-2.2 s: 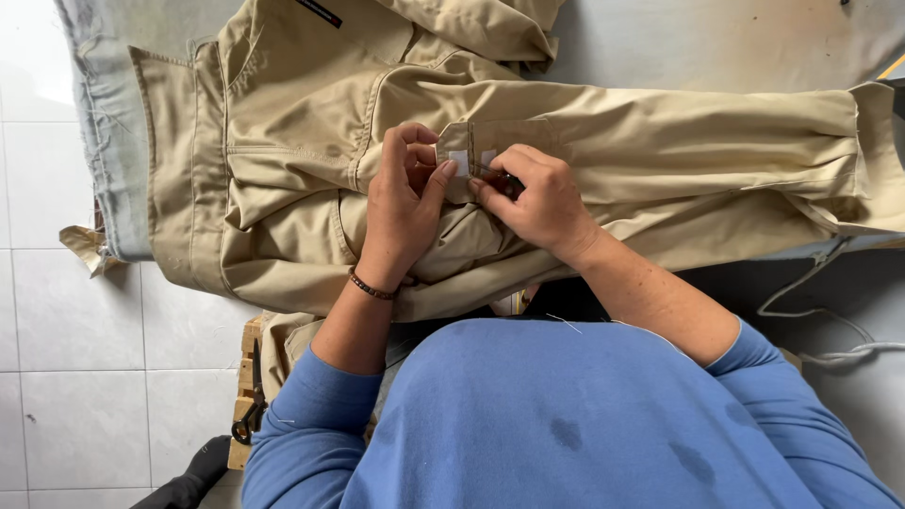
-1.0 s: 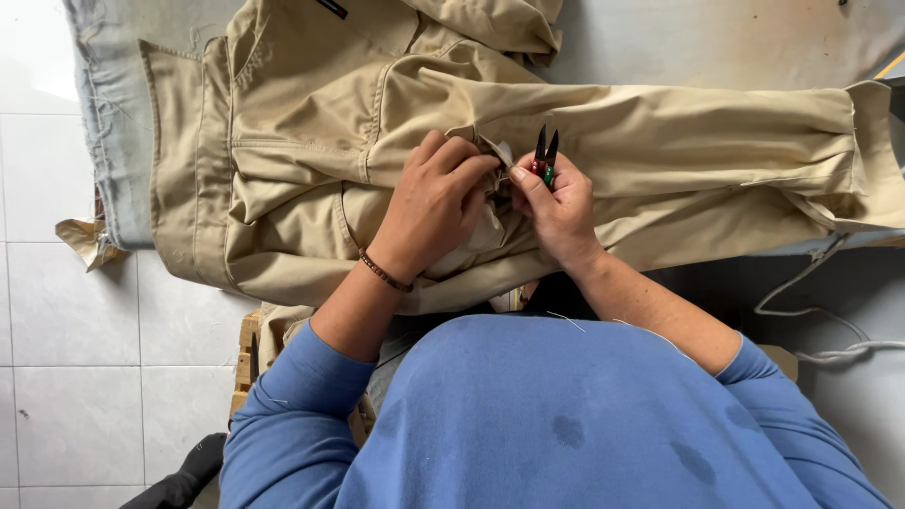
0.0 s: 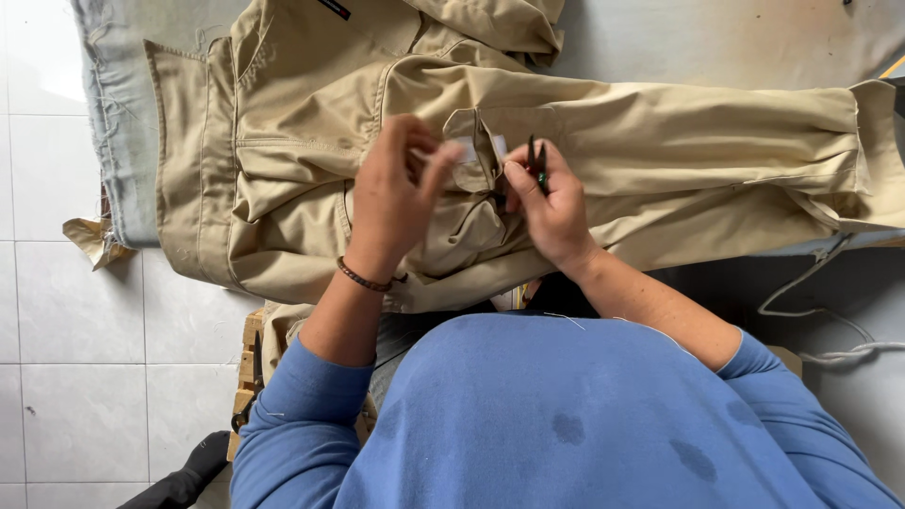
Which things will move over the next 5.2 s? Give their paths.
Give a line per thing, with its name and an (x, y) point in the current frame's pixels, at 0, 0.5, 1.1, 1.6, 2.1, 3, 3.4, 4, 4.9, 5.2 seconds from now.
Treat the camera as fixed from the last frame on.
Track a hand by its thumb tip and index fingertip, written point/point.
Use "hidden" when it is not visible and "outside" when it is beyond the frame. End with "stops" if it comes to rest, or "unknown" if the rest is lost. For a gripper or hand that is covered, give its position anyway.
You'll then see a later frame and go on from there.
khaki long-sleeved shirt: (460, 212) (477, 204) (441, 199) (438, 183) (436, 179) (450, 206) (459, 173) (471, 163) (426, 185) (427, 187)
red and green thread snips: (537, 167) (647, 141) outside (838, 180) (683, 185) (578, 251) (756, 237) (681, 197) (659, 224) (659, 214)
left hand: (463, 149)/(426, 133) (518, 216)/(520, 178) (323, 159)/(300, 143) unknown
right hand: (512, 161)/(506, 164) (626, 131)/(612, 121) outside (808, 161)/(815, 164) (644, 187)/(669, 174) (545, 277)/(570, 252) (686, 218)/(705, 214) (634, 196)/(636, 165) (624, 211)/(625, 197) (636, 209)/(639, 196)

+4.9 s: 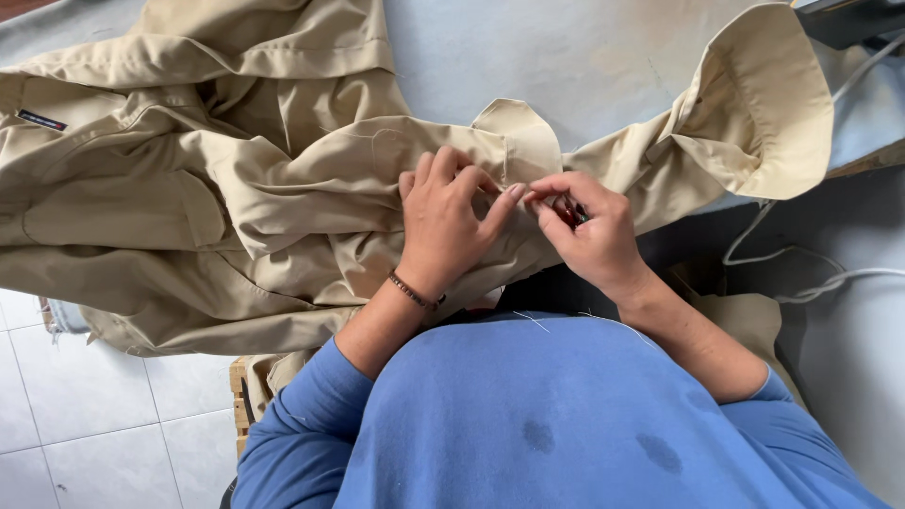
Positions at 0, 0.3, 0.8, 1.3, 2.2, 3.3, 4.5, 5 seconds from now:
red and green thread snips: (574, 211) (568, 202) (516, 186) (501, 183) (501, 190) (514, 206) (513, 165) (576, 169)
left hand: (521, 194)/(486, 197) (508, 184)/(497, 187) (487, 190)/(489, 193) (486, 190)/(489, 191) (482, 181)/(488, 189) (489, 171)/(487, 182) (499, 186)/(497, 193) (514, 173)/(504, 174)
right hand: (539, 203)/(535, 190) (544, 202)/(546, 188) (518, 192)/(520, 174) (511, 183)/(511, 178) (513, 188)/(523, 192) (527, 203)/(534, 206) (524, 167)/(528, 163) (540, 172)/(564, 127)

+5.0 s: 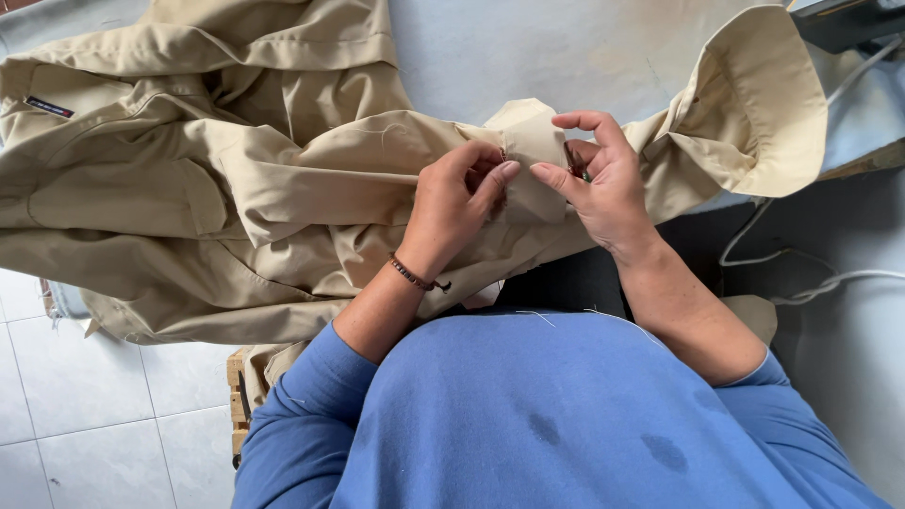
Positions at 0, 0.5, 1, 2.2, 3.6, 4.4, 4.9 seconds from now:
khaki long-sleeved shirt: (332, 205) (332, 204) (332, 206) (334, 203) (332, 207) (333, 206) (341, 185)
red and green thread snips: (575, 164) (587, 154) (588, 154) (586, 155) (541, 169) (600, 122) (746, 74)
left hand: (514, 166)/(505, 167) (481, 166)/(489, 184) (505, 174)/(501, 168) (507, 155)/(507, 166) (510, 167)/(512, 171) (526, 215)/(516, 209) (331, 176)/(349, 182)
right hand: (540, 166)/(565, 122) (545, 155)/(571, 124) (549, 156)/(573, 126) (545, 158)/(572, 131) (541, 169)/(548, 162) (551, 134)/(564, 93) (664, 56)/(707, 6)

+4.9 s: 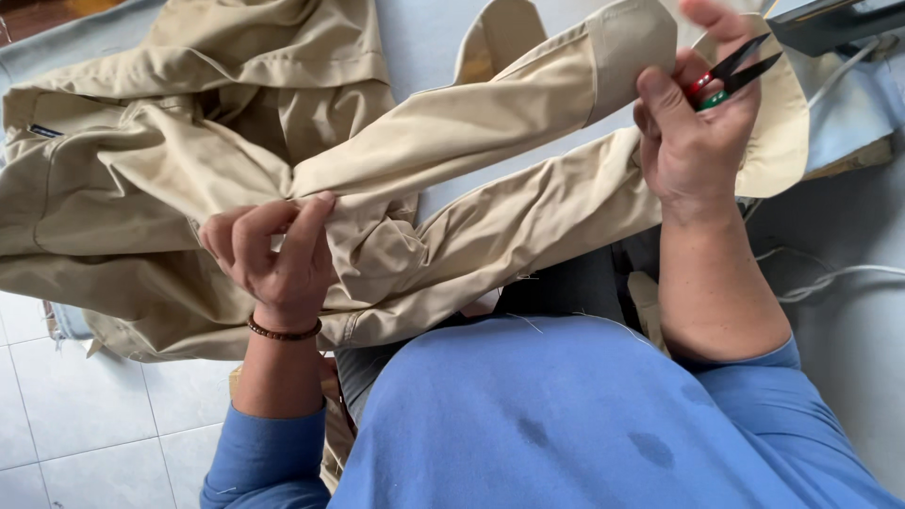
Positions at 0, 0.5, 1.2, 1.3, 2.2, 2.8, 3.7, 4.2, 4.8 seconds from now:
khaki long-sleeved shirt: (332, 205) (313, 216) (336, 211) (338, 213) (331, 209) stops
red and green thread snips: (718, 82) (614, 120) (644, 130) (648, 133) (624, 144) (557, 187) (572, 124) (549, 166) (538, 157)
left hand: (322, 196)/(340, 201) (404, 222)/(404, 193) (491, 152)/(495, 128) (529, 140)/(530, 103) (481, 139)/(481, 126) (504, 172)/(466, 119) (511, 164)/(475, 113) (513, 154)/(479, 111) (510, 153)/(477, 110)
right hand: (639, 68)/(678, 19) (586, 112)/(581, 103) (608, 126)/(626, 85) (614, 130)/(620, 102) (563, 143)/(579, 149) (520, 170)/(521, 168) (547, 142)/(546, 143) (541, 174)/(551, 147) (538, 165)/(547, 147)

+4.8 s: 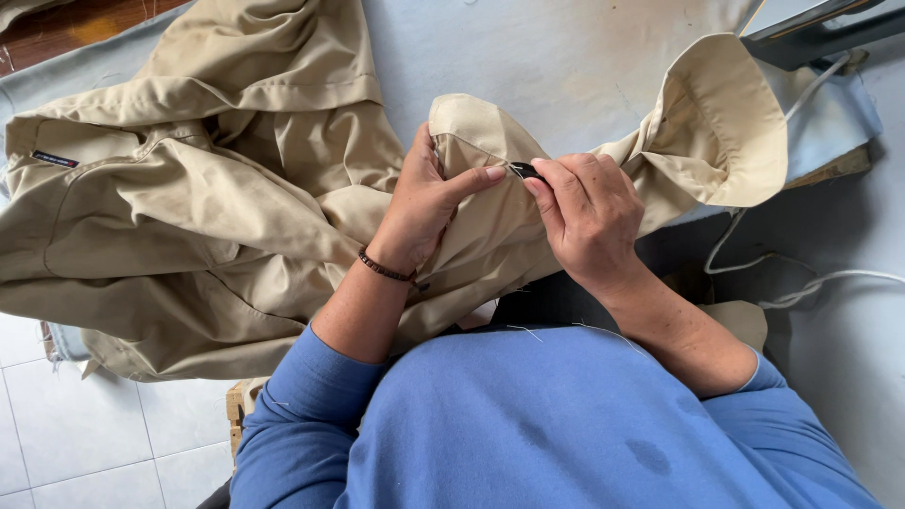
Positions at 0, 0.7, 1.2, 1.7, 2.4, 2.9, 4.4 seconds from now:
red and green thread snips: (527, 171) (549, 169) (549, 189) (573, 174) (542, 187) (534, 181) (611, 194)
left hand: (501, 167)/(468, 127) (499, 169)/(469, 129) (499, 172)/(464, 129) (506, 180)/(463, 132) (493, 164)/(452, 125) (494, 165)/(454, 126) (493, 157)/(487, 152)
right hand: (528, 179)/(536, 161) (529, 180)/(543, 150) (520, 177)/(529, 182) (538, 168)/(545, 176) (530, 184)/(534, 166) (525, 183)/(531, 167) (560, 173)/(588, 171)

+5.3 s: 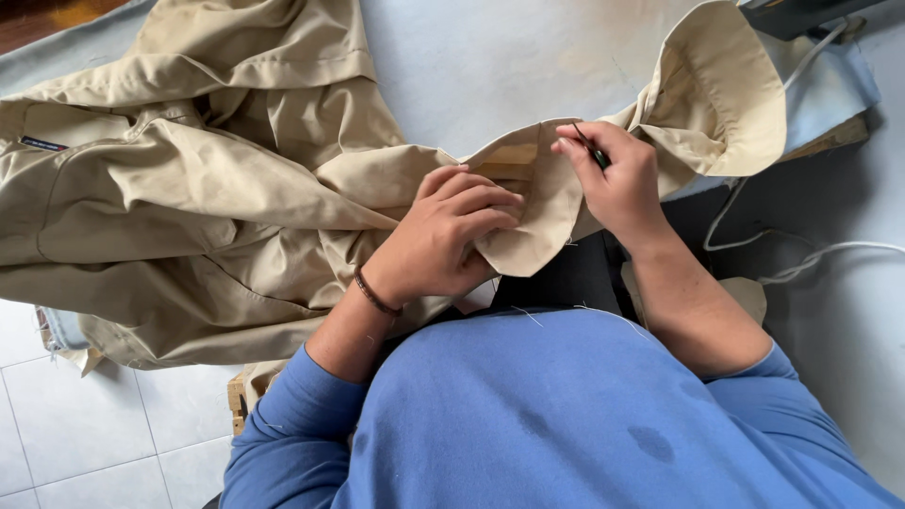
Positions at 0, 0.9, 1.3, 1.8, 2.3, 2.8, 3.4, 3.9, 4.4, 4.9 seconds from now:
khaki long-sleeved shirt: (322, 209) (326, 206) (326, 205) (319, 203) (297, 204) (289, 195) (292, 190) stops
red and green thread snips: (595, 153) (569, 154) (602, 124) (588, 167) (543, 45) (368, 27) (445, 88) (495, 55) (461, 103) (434, 106)
left hand: (481, 245)/(509, 226) (509, 140)/(516, 103) (505, 140)/(521, 114) (499, 139)/(513, 119) (339, 69)/(348, 47) (296, 88)/(296, 79) (379, 99)/(387, 104) (388, 114)/(397, 117) (397, 123)/(392, 120) (401, 128)/(398, 126)
right hand: (562, 137)/(559, 133) (535, 146)/(541, 137) (571, 114)/(566, 130) (561, 185)/(579, 139) (509, 65)/(505, 66) (335, 43)/(363, 34) (399, 107)/(409, 76) (465, 56)/(463, 73) (440, 102)/(443, 88) (426, 99)/(430, 98)

